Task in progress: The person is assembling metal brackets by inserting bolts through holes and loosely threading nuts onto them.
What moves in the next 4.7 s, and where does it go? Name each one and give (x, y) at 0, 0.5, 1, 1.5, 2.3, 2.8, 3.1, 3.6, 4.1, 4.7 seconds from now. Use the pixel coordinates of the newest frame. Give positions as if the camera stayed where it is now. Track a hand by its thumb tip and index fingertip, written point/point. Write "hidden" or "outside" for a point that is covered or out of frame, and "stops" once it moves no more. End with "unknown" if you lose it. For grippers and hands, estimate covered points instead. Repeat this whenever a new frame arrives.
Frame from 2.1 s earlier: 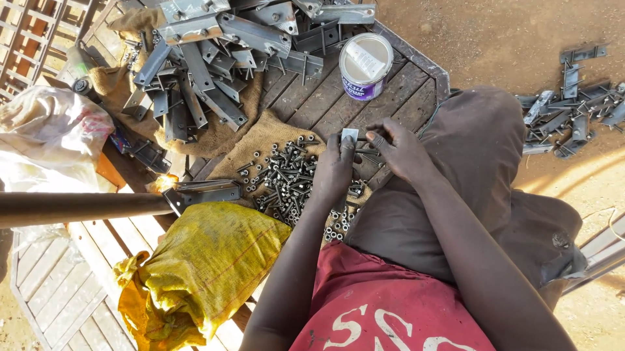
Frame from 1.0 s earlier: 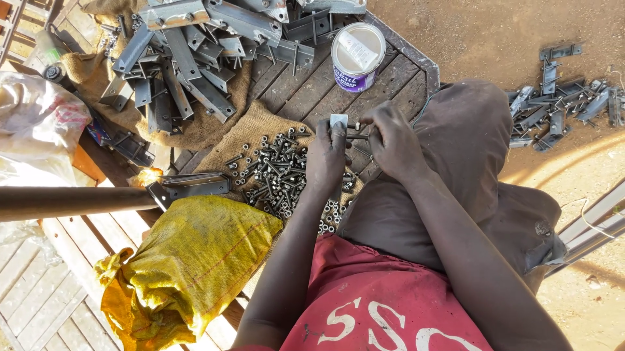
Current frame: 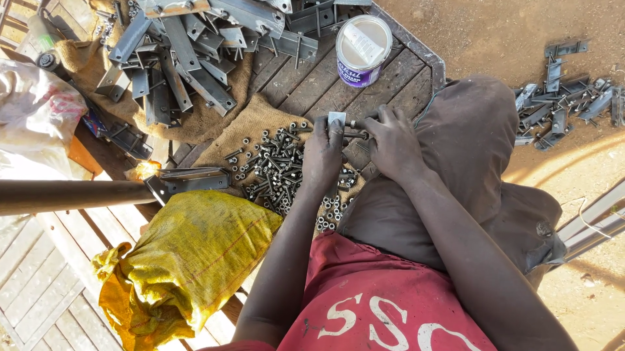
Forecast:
grey metal bracket with bolts: (336, 129) (303, 159) (298, 154) (307, 154) (324, 153) (324, 143) (319, 135) (315, 136) (321, 119) (330, 128)
left hand: (335, 123)/(335, 126) (274, 127)/(292, 130) (294, 127)/(286, 132) (283, 130)/(290, 129) (309, 146)/(299, 139) (338, 158)/(311, 144) (327, 149)/(306, 140) (316, 127)/(302, 122) (316, 106)/(294, 119) (355, 113)/(350, 128)
right hand: (374, 139)/(361, 124) (351, 161)/(340, 159) (346, 163)/(342, 168) (339, 166)/(340, 164) (349, 167)/(350, 164) (349, 157)/(350, 155) (348, 151)/(350, 152) (347, 127)/(347, 130) (349, 126)/(350, 136) (362, 115)/(355, 126)

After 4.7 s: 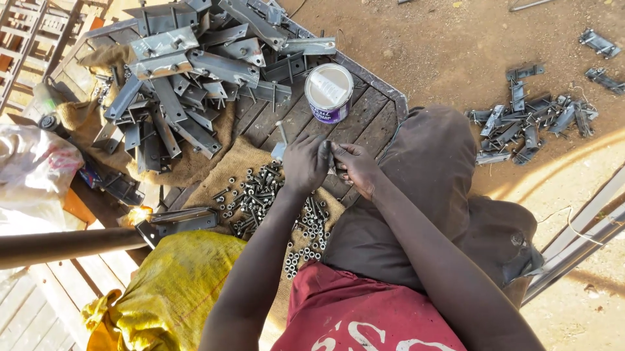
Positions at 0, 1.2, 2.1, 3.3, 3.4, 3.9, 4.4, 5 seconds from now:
grey metal bracket with bolts: (305, 156) (323, 171) (316, 150) (322, 153) (321, 152) stops
left hand: (325, 141)/(323, 154) (338, 131)/(320, 141) (313, 123)/(319, 145) (321, 133)/(327, 150) (321, 133)/(326, 151) (318, 133)/(321, 151) stops
right hand: (334, 142)/(329, 153) (338, 156)/(336, 157) (357, 141)/(351, 135) (344, 147)/(341, 135) (343, 145)/(340, 137) (349, 141)/(340, 138) (344, 154)/(334, 138) (340, 153)/(335, 143)

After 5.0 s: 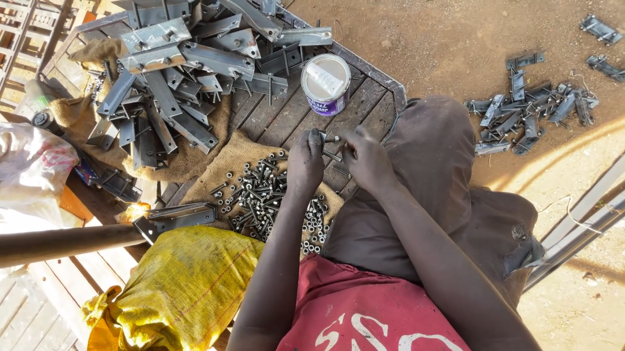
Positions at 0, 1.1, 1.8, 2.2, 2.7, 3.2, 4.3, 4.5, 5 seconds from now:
grey metal bracket with bolts: (317, 149) (307, 149) (306, 149) (307, 153) (304, 156) (303, 157) (304, 156) (304, 164) (467, 124)
small steel nut: (337, 138) (324, 132) (319, 128) (323, 132) (316, 130) (316, 130) (317, 132) (304, 124) hidden
left hand: (316, 130)/(319, 149) (302, 129)/(311, 144) (300, 129)/(304, 141) (303, 130)/(305, 144) (296, 130)/(300, 143) (295, 131)/(299, 143) (295, 132)/(302, 145) (282, 127)/(293, 137) (387, 120)/(392, 111)
right hand: (342, 149)/(337, 139) (345, 140)/(341, 138) (335, 153)/(334, 143) (338, 143)/(342, 164) (349, 162)/(335, 151) (348, 161)/(335, 151) (338, 163)/(337, 157) (319, 176)/(322, 168) (468, 140)/(467, 130)

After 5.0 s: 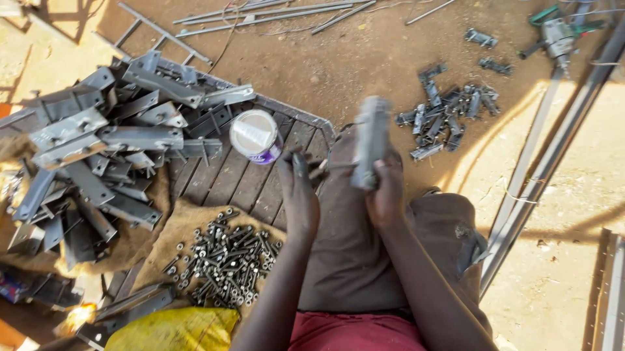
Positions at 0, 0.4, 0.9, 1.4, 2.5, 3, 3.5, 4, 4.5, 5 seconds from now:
grey metal bracket with bolts: (370, 143) (414, 182) (529, 12) hidden hidden hidden hidden hidden hidden hidden
grey metal angle bracket: (142, 137) (142, 137) (142, 137) (142, 137) (142, 137) (142, 137) (142, 137) (142, 137) (143, 134) (127, 146)
dark steel bolt: hidden hidden hidden hidden hidden (251, 233) (254, 227) (255, 226) (262, 220) (260, 218)
left hand: (296, 159)/(302, 148) (359, 178)/(369, 175) (375, 184)/(378, 182) (326, 186)/(330, 190) (240, 244)/(225, 238) (235, 243)/(227, 242) (211, 237)/(209, 240) (136, 258)/(143, 260) (147, 136)/(138, 153) (151, 145)/(139, 158)
right hand: (375, 157)/(372, 149) (408, 184)/(411, 185) (546, 42)/(549, 33) (313, 147)/(305, 147) (268, 243)/(260, 226) (256, 235)/(264, 229) (256, 231)/(262, 228) (258, 228)/(263, 225) (265, 221)/(267, 218) (262, 221)/(267, 219)

